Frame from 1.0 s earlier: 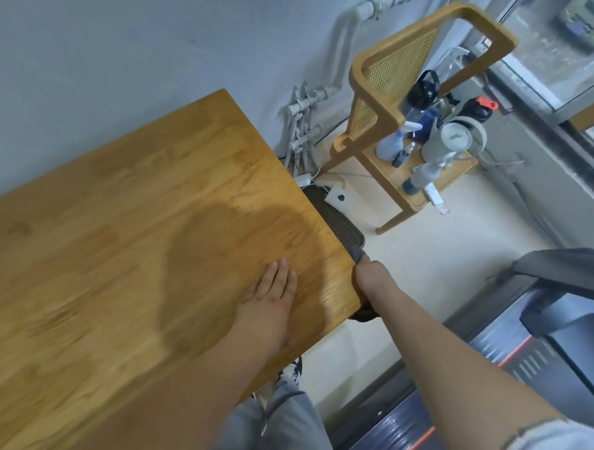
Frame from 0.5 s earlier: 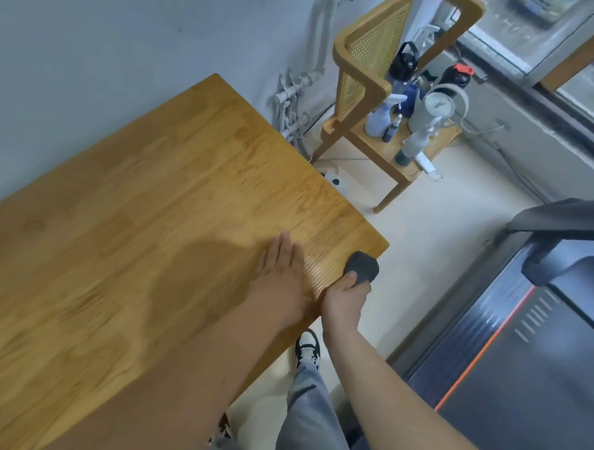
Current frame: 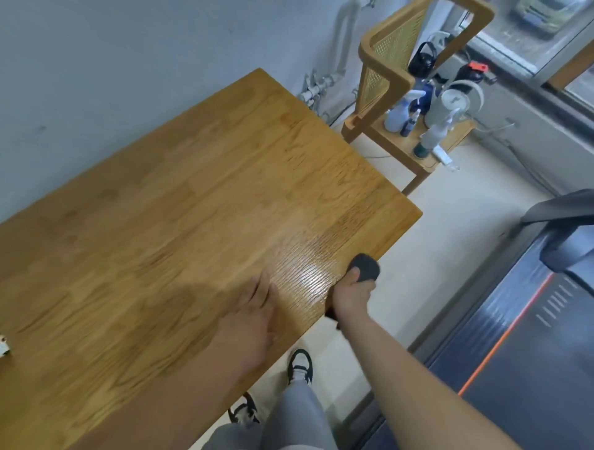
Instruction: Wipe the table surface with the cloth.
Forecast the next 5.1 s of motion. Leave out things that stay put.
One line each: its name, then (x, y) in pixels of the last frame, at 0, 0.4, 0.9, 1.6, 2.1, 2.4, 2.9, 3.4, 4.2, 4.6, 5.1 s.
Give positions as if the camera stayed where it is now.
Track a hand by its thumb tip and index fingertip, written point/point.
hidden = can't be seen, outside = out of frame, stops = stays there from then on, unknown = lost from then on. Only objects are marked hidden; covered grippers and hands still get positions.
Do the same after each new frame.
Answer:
dark gray and green cloth: (362, 270) (404, 228) (276, 360) (246, 387) outside outside outside outside (15, 320) outside (107, 160)
left hand: (275, 327)/(274, 276) (280, 326)/(278, 276) (205, 397)/(212, 354) outside outside outside outside outside (24, 329)/(12, 326) outside (96, 163)/(106, 165)
right hand: (358, 269)/(371, 281) (401, 230)/(409, 241) (262, 367)/(281, 362) (233, 396)/(254, 398) outside outside (78, 425)/(90, 425) (38, 380)/(43, 345) (37, 277)/(12, 234) (31, 275)/outside (91, 253)/(80, 195)

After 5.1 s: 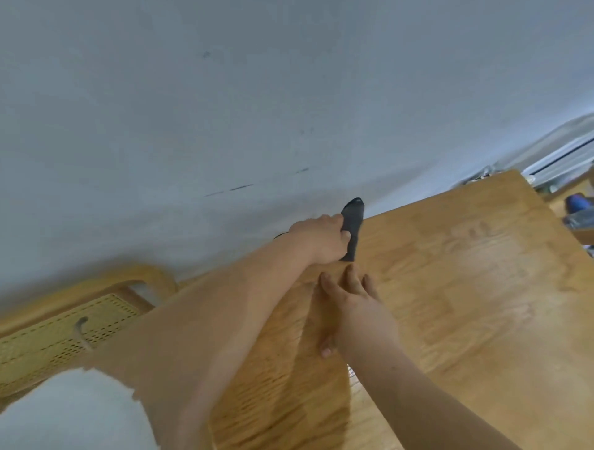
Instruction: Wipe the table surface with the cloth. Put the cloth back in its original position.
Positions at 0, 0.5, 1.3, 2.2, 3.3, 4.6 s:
dark gray and green cloth: (351, 225) (248, 261) (393, 367) hidden hidden hidden
left hand: (345, 229)/(337, 226) (243, 264)/(239, 266) (428, 436)/(420, 377) unknown
right hand: (325, 350)/(324, 265) (327, 353)/(325, 269) outside unknown

